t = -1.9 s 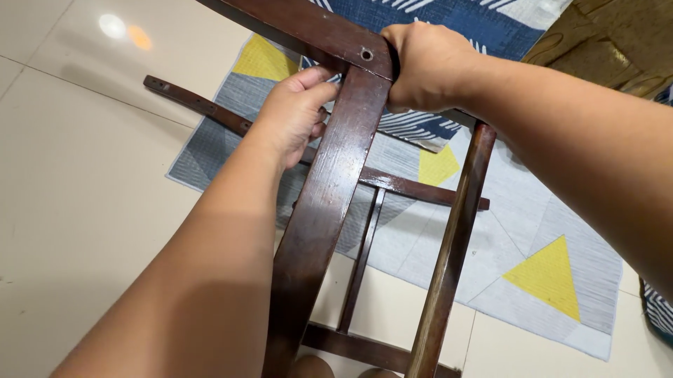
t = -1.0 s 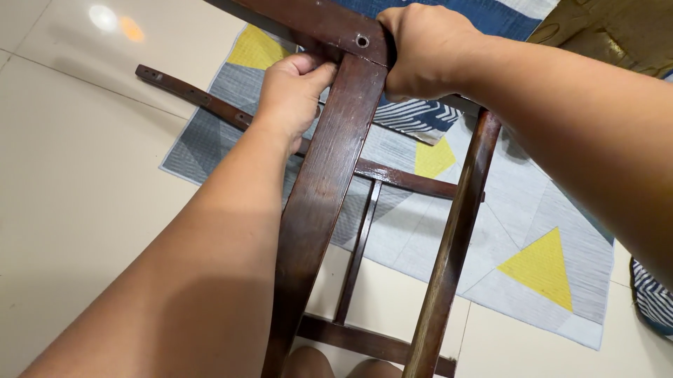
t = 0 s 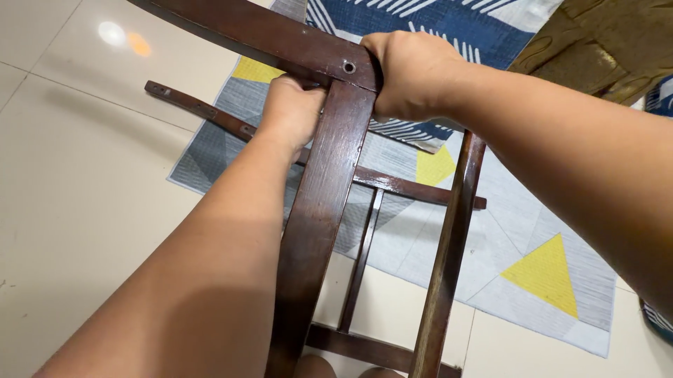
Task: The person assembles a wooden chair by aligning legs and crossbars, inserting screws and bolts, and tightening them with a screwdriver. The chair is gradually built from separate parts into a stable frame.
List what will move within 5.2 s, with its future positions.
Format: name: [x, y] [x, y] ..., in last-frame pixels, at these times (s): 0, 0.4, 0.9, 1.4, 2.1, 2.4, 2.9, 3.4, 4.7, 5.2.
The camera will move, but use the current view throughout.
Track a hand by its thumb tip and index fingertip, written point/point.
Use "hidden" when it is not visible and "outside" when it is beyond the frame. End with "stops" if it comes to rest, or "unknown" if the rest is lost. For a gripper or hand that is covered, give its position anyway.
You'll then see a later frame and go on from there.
left hand: [332, 86]/[337, 85] [333, 87]/[337, 84] [334, 87]/[338, 85] [339, 89]/[341, 78] [331, 86]/[323, 72] [332, 91]/[327, 80] [333, 81]/[333, 74] [332, 82]/[335, 75] [333, 77]/[332, 79] [328, 61]/[332, 75]
right hand: [381, 113]/[370, 66] [369, 110]/[380, 65] [374, 116]/[381, 68] [386, 111]/[383, 71] [393, 117]/[381, 66] [393, 114]/[382, 67] [395, 112]/[378, 67] [390, 113]/[380, 63] [383, 112]/[374, 70] [376, 115]/[373, 61]

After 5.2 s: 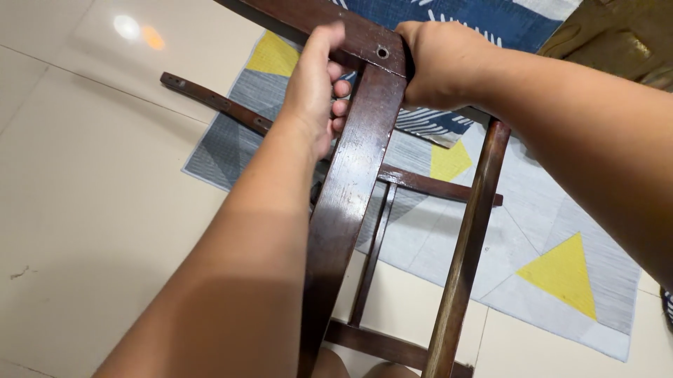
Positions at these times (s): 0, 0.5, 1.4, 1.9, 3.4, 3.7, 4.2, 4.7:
dark wooden chair frame: [343, 210] [346, 209] [352, 225] [363, 229] [358, 210] [365, 207] [360, 238] [363, 237]
left hand: [355, 44]/[358, 60] [356, 17]/[357, 56] [370, 40]/[361, 73] [370, 42]/[364, 75] [387, 222]/[344, 183] [392, 221]/[354, 188] [354, 197]/[338, 178] [326, 175]/[356, 218]
right hand: [402, 103]/[401, 46] [468, 45]/[475, 49] [410, 70]/[404, 83] [422, 74]/[408, 90] [378, 107]/[389, 50] [359, 126]/[387, 47] [362, 155]/[366, 175] [361, 149]/[362, 166]

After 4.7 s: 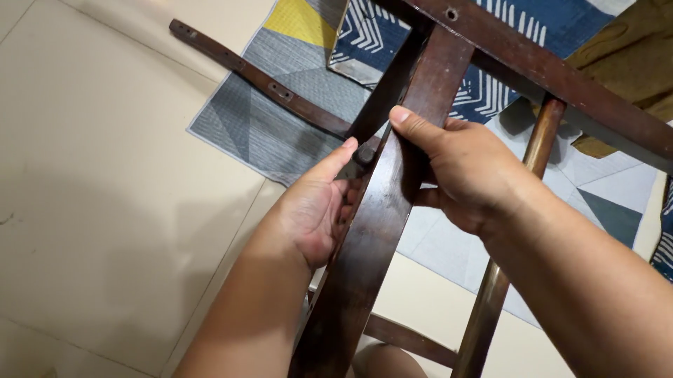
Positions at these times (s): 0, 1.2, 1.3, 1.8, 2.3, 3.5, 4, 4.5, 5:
dark wooden chair frame: [383, 210] [387, 208] [388, 209] [380, 213] [393, 211] [405, 193] [394, 217] [393, 209] [396, 206]
left hand: [350, 140]/[376, 190] [376, 143]/[399, 183] [377, 146]/[399, 186] [307, 296]/[293, 292] [265, 368]/[281, 365] [293, 317]/[316, 326] [339, 358]/[312, 297] [345, 335]/[302, 293] [347, 336]/[302, 295]
right hand: [399, 112]/[391, 135] [403, 112]/[395, 138] [401, 112]/[396, 139] [393, 111]/[389, 136] [386, 144]/[478, 77] outside/[309, 271] [363, 363]/[327, 232] [360, 368]/[326, 241] [362, 374]/[329, 242]

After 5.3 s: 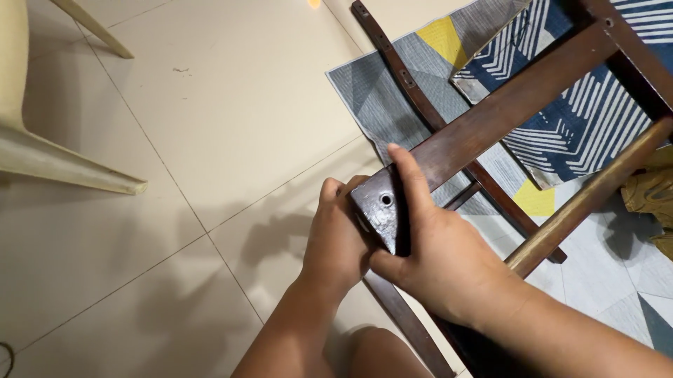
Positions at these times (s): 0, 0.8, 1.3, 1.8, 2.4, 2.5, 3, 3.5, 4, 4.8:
dark wooden chair frame: [478, 131] [491, 132] [492, 131] [500, 124] [499, 115] [501, 113] [520, 106] [510, 94] [508, 143] [505, 166]
left hand: [386, 226]/[378, 190] [373, 231]/[379, 184] [374, 193]/[380, 181] [374, 190]/[381, 185] [368, 186]/[380, 185] [367, 188]/[378, 187] [403, 133]/[393, 113] [446, 163]/[450, 83] [425, 164]/[423, 109] [425, 159]/[414, 103]
right hand: [373, 261]/[403, 146] [377, 266]/[404, 153] [384, 263]/[413, 149] [382, 264]/[408, 157] [384, 242]/[414, 153] [396, 213]/[422, 139] [406, 195]/[431, 120] [454, 162]/[442, 99] [549, 194]/[542, 151] [428, 345]/[411, 282]

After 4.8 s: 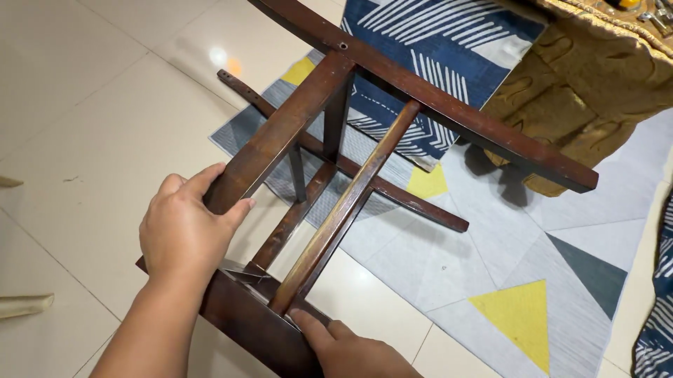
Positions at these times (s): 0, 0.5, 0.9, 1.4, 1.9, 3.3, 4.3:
dark wooden chair frame: [326, 184] [328, 182] [322, 186] [338, 198] [331, 205] [339, 218] [351, 207]
left hand: [251, 207]/[222, 169] [229, 211]/[196, 192] [265, 299]/[230, 299] [276, 327]/[302, 319] [271, 339]/[286, 325] [361, 358]/[381, 325] [366, 377]/[391, 339]
right hand: [319, 366]/[302, 312] [312, 366]/[303, 311] [329, 370]/[310, 316] [356, 363]/[329, 321] outside/[376, 373] [406, 375]/[376, 359] [416, 369]/[391, 359]

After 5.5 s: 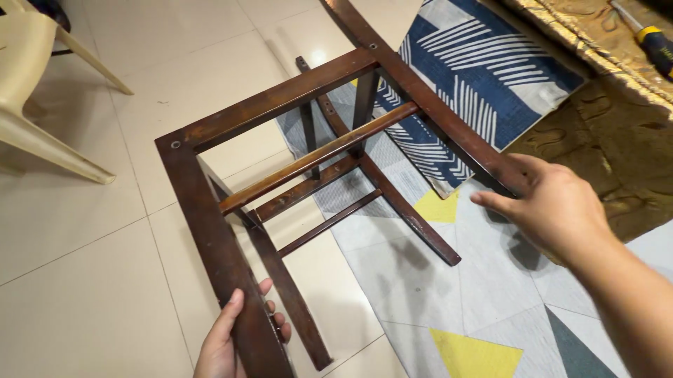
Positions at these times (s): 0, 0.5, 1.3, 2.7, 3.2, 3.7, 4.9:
dark wooden chair frame: [316, 173] [315, 162] [342, 128] [363, 106] [363, 105] [363, 110] [314, 142]
left hand: [238, 294]/[267, 287] [216, 282]/[175, 270] [478, 217]/[492, 201] [466, 227]/[492, 214] [469, 230]/[489, 216] [462, 225]/[492, 216] [514, 208]/[534, 185]
right hand: [475, 201]/[508, 164] [511, 222]/[526, 197] [515, 225]/[518, 210] outside outside outside [446, 148]/[449, 177]

